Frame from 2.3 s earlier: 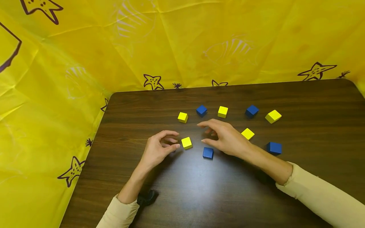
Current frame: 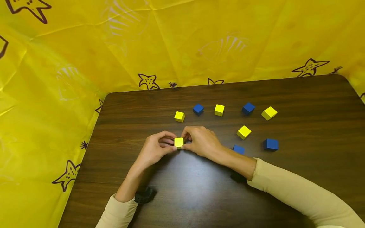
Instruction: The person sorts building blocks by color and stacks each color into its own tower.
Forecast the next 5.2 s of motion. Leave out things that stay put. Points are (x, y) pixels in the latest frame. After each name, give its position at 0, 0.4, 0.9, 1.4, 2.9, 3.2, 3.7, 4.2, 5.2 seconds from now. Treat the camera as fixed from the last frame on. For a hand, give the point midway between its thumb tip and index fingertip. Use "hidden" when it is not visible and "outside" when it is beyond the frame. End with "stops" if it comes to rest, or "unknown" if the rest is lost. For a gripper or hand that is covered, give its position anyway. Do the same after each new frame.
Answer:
yellow cube block: (179, 142) (175, 144) (173, 147) stops
left hand: (174, 144) (170, 146) (168, 149) stops
right hand: (180, 144) (176, 146) (174, 149) (174, 150) (208, 130) (221, 125) (240, 124) (245, 127) (244, 131)

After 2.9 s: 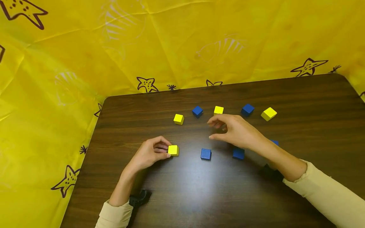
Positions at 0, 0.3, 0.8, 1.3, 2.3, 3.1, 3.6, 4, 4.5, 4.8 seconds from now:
yellow cube block: (244, 134) (244, 134) (244, 134) (244, 134) (244, 134) (244, 133) (245, 130) (245, 128) (239, 127) (234, 128)
right hand: (208, 132) (220, 127) (239, 126) (245, 128) (244, 133) (244, 134) (245, 130) (245, 128) (239, 128) (234, 129)

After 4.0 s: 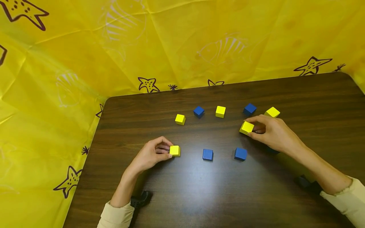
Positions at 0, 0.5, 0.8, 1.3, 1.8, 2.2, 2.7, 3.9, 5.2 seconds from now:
yellow cube block: (247, 128) (241, 127) (236, 129) (223, 132) (212, 136) (203, 139) (194, 145) (184, 150) (183, 151)
right hand: (247, 129) (241, 128) (236, 129) (223, 134) (211, 138) (202, 141) (191, 147) (183, 152) (182, 149)

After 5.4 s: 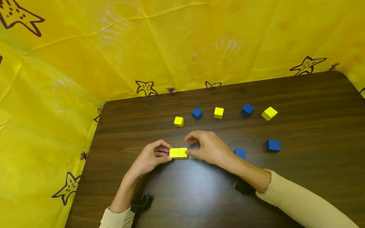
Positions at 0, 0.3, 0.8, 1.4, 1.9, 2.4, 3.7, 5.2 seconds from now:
right hand: (184, 148) (189, 142) (204, 135) (216, 127) (230, 122) (242, 115) (270, 106) (269, 113)

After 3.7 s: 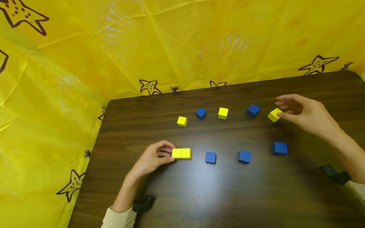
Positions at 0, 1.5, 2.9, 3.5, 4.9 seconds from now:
yellow cube block: (275, 115) (275, 114) (277, 109) (274, 108) (242, 120)
right hand: (277, 107) (276, 114) (277, 108) (274, 108) (241, 122)

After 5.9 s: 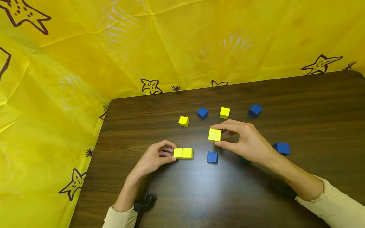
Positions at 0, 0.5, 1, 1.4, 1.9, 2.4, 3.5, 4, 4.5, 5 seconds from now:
yellow cube block: (214, 135) (201, 141) (192, 145) (186, 146) (181, 148) (177, 149) stops
right hand: (213, 137) (200, 143) (189, 148) (184, 148) (179, 150) (174, 151) (174, 152) (173, 153) (174, 153) (178, 151)

